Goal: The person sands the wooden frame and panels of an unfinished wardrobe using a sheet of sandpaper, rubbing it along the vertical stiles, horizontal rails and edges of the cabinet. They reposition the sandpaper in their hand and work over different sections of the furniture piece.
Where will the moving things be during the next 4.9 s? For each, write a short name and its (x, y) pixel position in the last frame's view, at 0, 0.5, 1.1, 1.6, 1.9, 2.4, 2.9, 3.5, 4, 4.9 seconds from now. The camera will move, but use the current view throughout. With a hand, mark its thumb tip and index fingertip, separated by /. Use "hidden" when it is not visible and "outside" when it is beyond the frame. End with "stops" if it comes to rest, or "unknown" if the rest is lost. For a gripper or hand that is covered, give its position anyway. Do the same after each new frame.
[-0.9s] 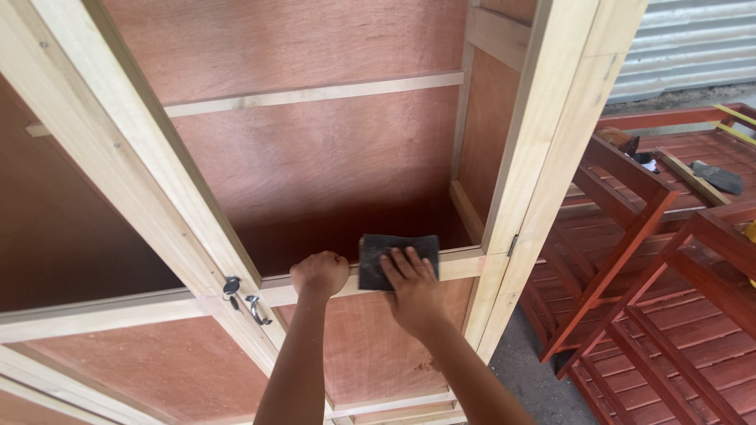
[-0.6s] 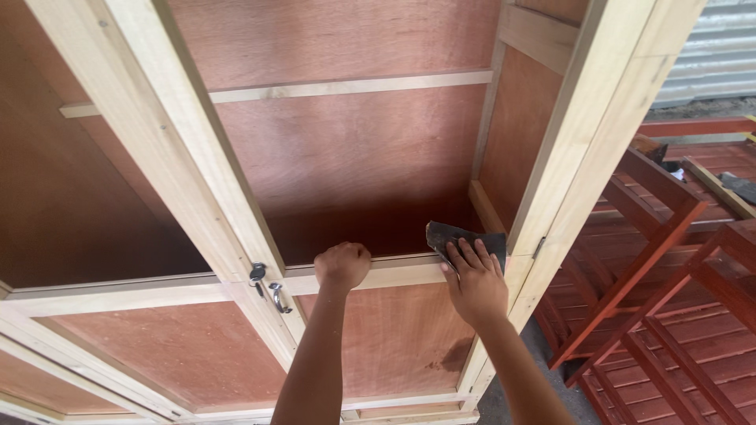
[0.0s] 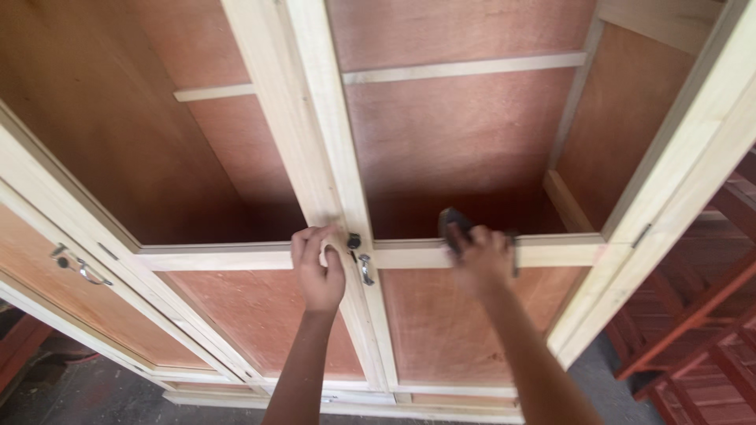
dark folded sandpaper sheet: (475, 240) (415, 246) (401, 240) (408, 243) (478, 244) (521, 243) (507, 252) (547, 250) (540, 250) (539, 252)
left hand: (327, 250)/(333, 226) (383, 187)/(295, 160) (368, 189)/(287, 162) (285, 164)/(299, 176) (283, 167)/(297, 176) (442, 228)/(447, 202) (465, 237)/(460, 246) (463, 246)/(462, 252) stops
right hand: (440, 245)/(448, 218) (378, 257)/(376, 224) (365, 257)/(368, 216) (390, 273)/(385, 223) (439, 276)/(453, 222) (519, 271)/(497, 223) (538, 277)/(519, 235) (569, 262)/(568, 220) (560, 273)/(561, 234) (560, 273)/(558, 233)

